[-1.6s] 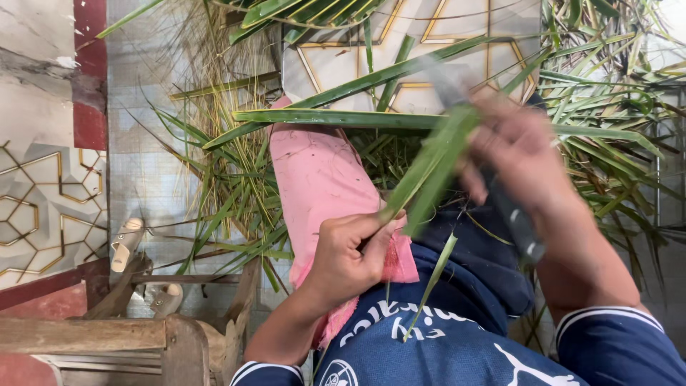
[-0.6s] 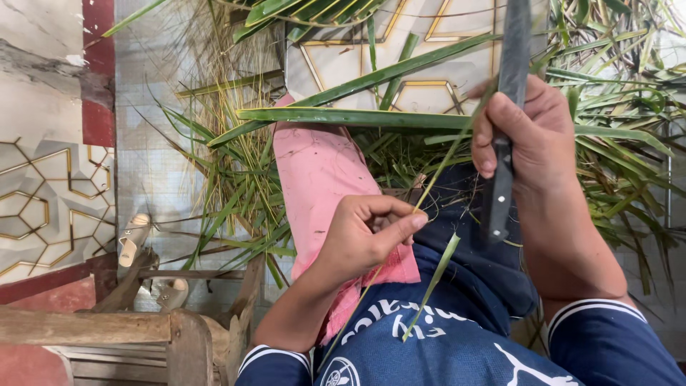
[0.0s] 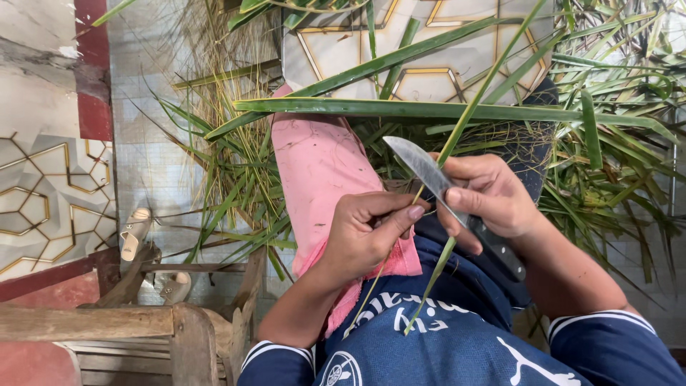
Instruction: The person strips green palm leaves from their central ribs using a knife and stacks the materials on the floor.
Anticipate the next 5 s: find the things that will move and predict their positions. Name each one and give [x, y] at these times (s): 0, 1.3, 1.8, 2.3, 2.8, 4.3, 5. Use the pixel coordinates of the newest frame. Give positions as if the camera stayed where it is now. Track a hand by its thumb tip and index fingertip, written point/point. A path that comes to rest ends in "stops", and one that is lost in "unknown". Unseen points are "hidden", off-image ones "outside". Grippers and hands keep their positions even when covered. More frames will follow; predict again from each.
black-handled knife: [456, 206] [519, 113] [464, 209] [494, 201] [466, 214] [514, 165] [505, 170]
palm leaflet pared to its rib: [442, 159] [439, 177] [417, 172] [450, 182] [445, 167] [140, 91] hidden
left hand: [423, 207]/[430, 202] [396, 240]/[407, 240] [391, 236]/[399, 222] [403, 251]/[411, 244] [425, 209]/[425, 206] [174, 185]/[168, 169] [196, 156]/[153, 159]
right hand: [452, 199]/[426, 159] [517, 102]/[506, 53] [457, 205]/[432, 142] [485, 186]/[459, 156] [451, 201]/[418, 166] [507, 137]/[491, 116] [496, 141]/[480, 122]

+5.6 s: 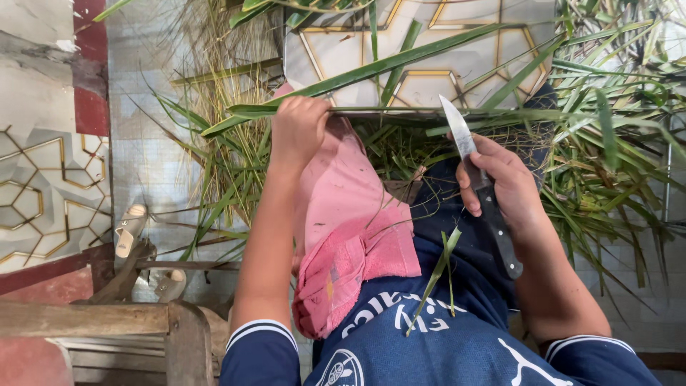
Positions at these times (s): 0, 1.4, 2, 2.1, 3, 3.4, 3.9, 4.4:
black-handled knife: [480, 184] [456, 204] [480, 188] [472, 198] [482, 182] [446, 195] [447, 189] [471, 179]
long green palm leaflet with rib: [429, 110] [481, 112] [478, 127] [481, 125] [460, 144] [462, 130] [456, 132] [456, 144]
left hand: [328, 114]/[330, 108] [414, 157]/[427, 152] [416, 183]/[420, 181] [412, 182]/[415, 181] [381, 214]/[386, 208] [402, 187]/[407, 180] [392, 197]/[396, 199] [379, 204]/[381, 205]
right hand: [475, 156]/[456, 134] [453, 183]/[444, 138] [476, 164]/[467, 129] [464, 174]/[461, 133] [481, 157]/[486, 119] [445, 178]/[452, 139] [447, 174]/[456, 132] [472, 165]/[487, 125]

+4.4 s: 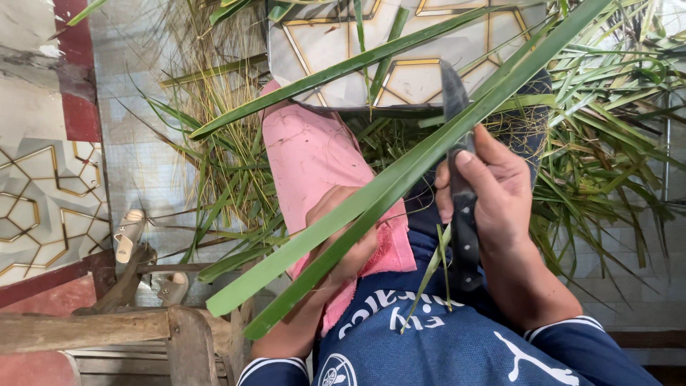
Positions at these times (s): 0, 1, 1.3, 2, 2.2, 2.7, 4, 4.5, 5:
black-handled knife: [461, 174] [432, 192] [468, 177] [428, 204] [460, 179] [444, 194] [457, 182] [468, 168] [463, 164]
long green palm leaflet with rib: [439, 142] [430, 152] [445, 158] [442, 148] [451, 149] [453, 151] [457, 147] [459, 138] [456, 135]
left hand: [368, 204]/[369, 205] [403, 189]/[415, 171] [381, 202]/[391, 194] [385, 196]/[401, 183] [362, 204]/[372, 195] [391, 202]/[394, 189] [362, 192]/[369, 188] [361, 196]/[371, 186] [382, 193]/[389, 188]
right hand: [462, 159]/[474, 117] [431, 179]/[436, 139] [472, 165]/[485, 124] [428, 191]/[433, 153] [465, 167]/[478, 125] [447, 185]/[459, 146] [460, 173]/[470, 133] [472, 157]/[483, 117] [468, 154]/[473, 111]

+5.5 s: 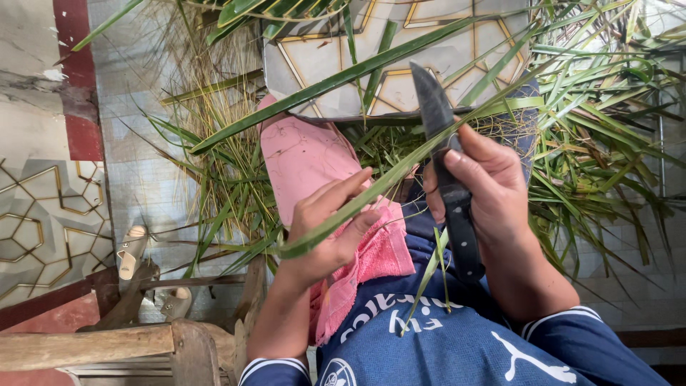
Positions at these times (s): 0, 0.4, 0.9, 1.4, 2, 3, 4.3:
black-handled knife: [448, 169] [459, 171] [516, 138] [441, 130] [607, 82] [588, 75] [431, 179]
long green palm leaflet with rib: [439, 139] [446, 144] [395, 158] [404, 137] [368, 144] [398, 143] [409, 144]
left hand: [379, 209]/[372, 170] [356, 217]/[369, 210] [283, 197]/[305, 195] [389, 158]/[402, 175] [313, 189]/[317, 181] [352, 191]/[358, 191] [366, 179]/[370, 148]
right hand: [452, 159]/[455, 119] [464, 163]/[468, 122] [527, 118]/[521, 84] [413, 138]/[416, 144] [641, 7]/[614, 36] outside/[610, 15] [428, 161]/[418, 123]

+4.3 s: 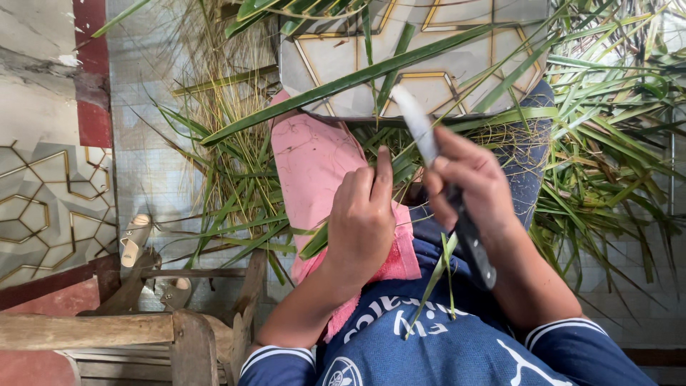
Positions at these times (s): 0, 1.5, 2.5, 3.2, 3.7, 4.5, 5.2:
black-handled knife: [444, 184] [455, 181] [433, 205] [440, 201] [418, 218] [465, 177] [432, 200]
long green palm leaflet with rib: [423, 148] [432, 156] [436, 162] [436, 160] [427, 166] [428, 153] [425, 158]
left hand: [378, 180]/[384, 150] [372, 201]/[385, 194] [397, 188]/[411, 189] [388, 200]/[401, 204] [389, 185]/[395, 185] [351, 206]/[361, 208] [384, 204]/[387, 188]
right hand: [441, 166]/[434, 128] [454, 175]/[458, 120] [432, 202]/[423, 155] [441, 200]/[436, 152] [413, 211]/[399, 167] [462, 164]/[460, 112] [430, 188]/[433, 143]

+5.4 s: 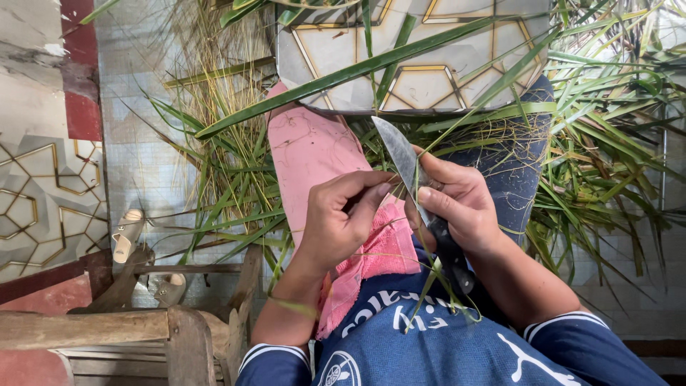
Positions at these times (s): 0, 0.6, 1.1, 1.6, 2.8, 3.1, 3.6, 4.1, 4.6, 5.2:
black-handled knife: [423, 204] [430, 202] [432, 206] [452, 193] [468, 179] [475, 179] [463, 176] [491, 172] [478, 179] [513, 166]
long green palm leaflet with rib: [427, 150] [432, 154] [433, 161] [439, 161] [457, 176] [454, 175] [453, 173] [452, 161] [461, 167] [457, 163]
left hand: [388, 184]/[396, 179] [399, 182]/[407, 174] [398, 187]/[406, 179] [413, 189]/[416, 171] [458, 216]/[422, 159] [422, 211]/[421, 200] [448, 194]/[406, 134] [412, 195]/[419, 188] [466, 251]/[406, 157] [410, 201]/[411, 188]
right hand: [421, 196]/[418, 147] [429, 197]/[428, 147] [431, 203]/[428, 154] [452, 192]/[463, 142] [468, 181]/[484, 129] [477, 181]/[489, 128] [458, 177]/[473, 125] [490, 164]/[502, 107] [473, 180]/[466, 134] [514, 155]/[509, 98]

